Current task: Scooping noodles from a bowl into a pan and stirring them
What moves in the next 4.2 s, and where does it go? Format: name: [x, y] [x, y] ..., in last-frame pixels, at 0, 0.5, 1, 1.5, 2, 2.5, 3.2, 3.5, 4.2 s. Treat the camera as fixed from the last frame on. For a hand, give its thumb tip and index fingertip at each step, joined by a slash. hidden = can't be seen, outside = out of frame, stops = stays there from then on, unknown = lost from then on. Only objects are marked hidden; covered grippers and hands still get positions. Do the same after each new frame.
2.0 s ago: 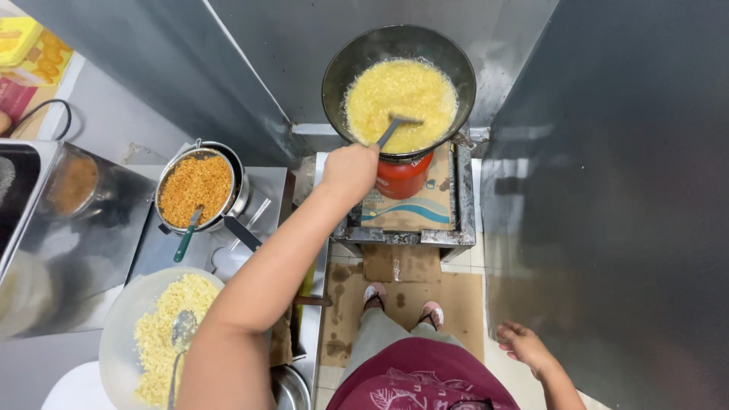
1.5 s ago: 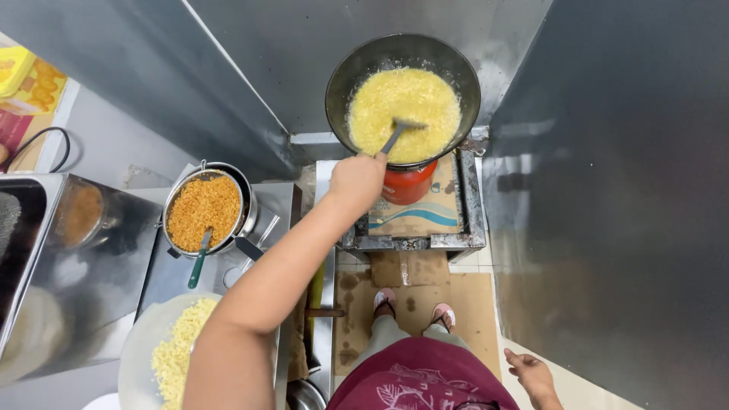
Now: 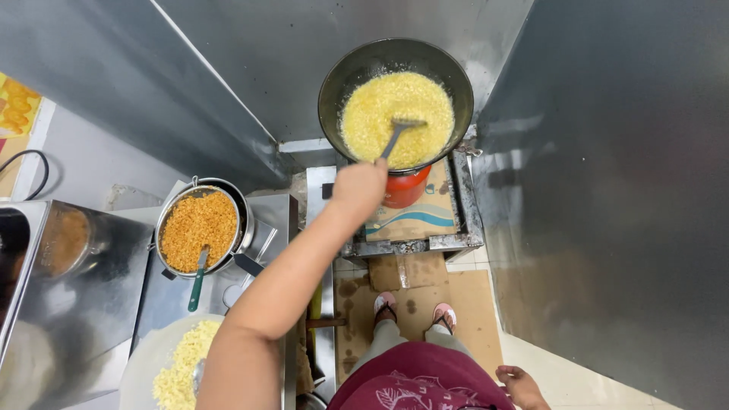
gray slotted spatula: [394, 139] [355, 164] [383, 132] [370, 114] [358, 156] [361, 169] [368, 145] [383, 137] [377, 162]
left hand: [371, 176]/[376, 171] [302, 183]/[331, 181] [340, 174]/[355, 164] [335, 156]/[345, 142] [324, 194]/[334, 190] [315, 197]/[341, 186] [343, 191]/[349, 183] [356, 182]/[364, 164] [359, 206]/[364, 203]

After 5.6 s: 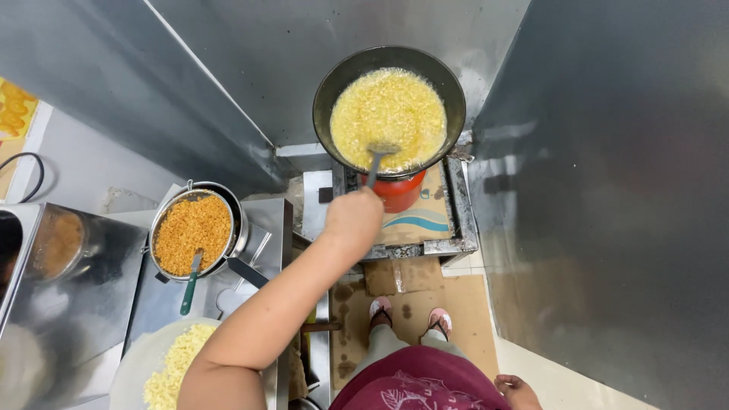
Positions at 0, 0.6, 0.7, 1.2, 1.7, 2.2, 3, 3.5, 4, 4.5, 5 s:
gray slotted spatula: [375, 166] [394, 153] [385, 139] [356, 169] [375, 131] [387, 127] [355, 160] [359, 167] [371, 126] [368, 116] [354, 151]
left hand: [362, 210]/[363, 205] [374, 199]/[376, 190] [366, 174]/[368, 175] [306, 194]/[326, 197] [338, 172]/[353, 160] [352, 168]/[367, 151] [300, 179]/[331, 174] [314, 193]/[333, 190] [353, 151]/[354, 145] [342, 155]/[351, 139] [328, 195]/[335, 192]

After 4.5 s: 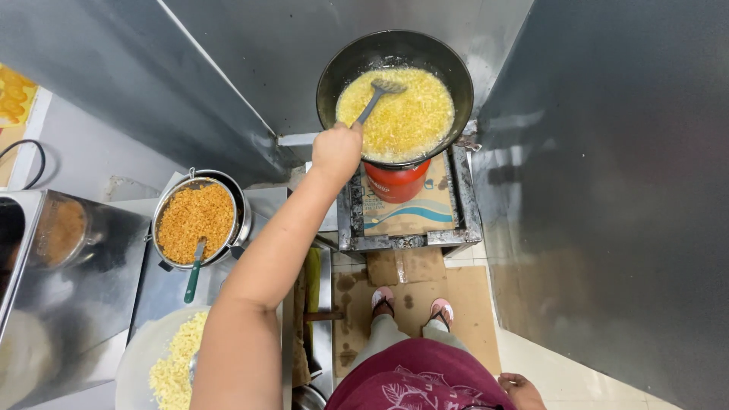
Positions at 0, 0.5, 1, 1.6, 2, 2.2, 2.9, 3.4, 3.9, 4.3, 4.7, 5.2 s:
gray slotted spatula: [372, 102] [358, 139] [349, 156] [373, 119] [379, 96] [388, 114] [363, 149] [372, 159] [393, 130] [388, 113] [376, 141] [353, 147]
left hand: [345, 143]/[355, 127] [332, 184]/[339, 181] [292, 189]/[319, 185] [337, 152]/[352, 142] [349, 145]/[361, 126] [357, 159]/[369, 144] [325, 180]/[342, 166] [326, 188]/[347, 186] [353, 173]/[368, 156] [358, 159]/[370, 138] [341, 186]/[351, 178] [295, 177]/[333, 164]

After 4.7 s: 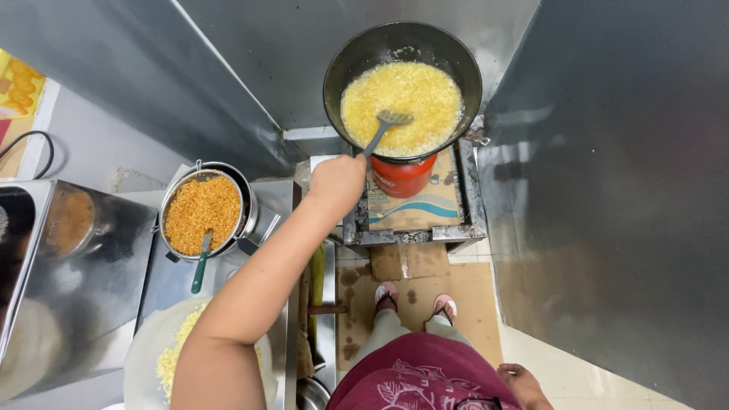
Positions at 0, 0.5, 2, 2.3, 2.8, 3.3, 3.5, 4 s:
gray slotted spatula: [379, 133] [356, 138] [394, 119] [390, 144] [354, 155] [382, 123] [384, 100] [378, 102]
left hand: [343, 178]/[354, 171] [298, 168]/[337, 155] [363, 162]/[375, 145] [346, 187]/[364, 170] [296, 183]/[322, 183] [357, 153]/[362, 140] [362, 137]/[364, 133] [343, 137]/[355, 127]

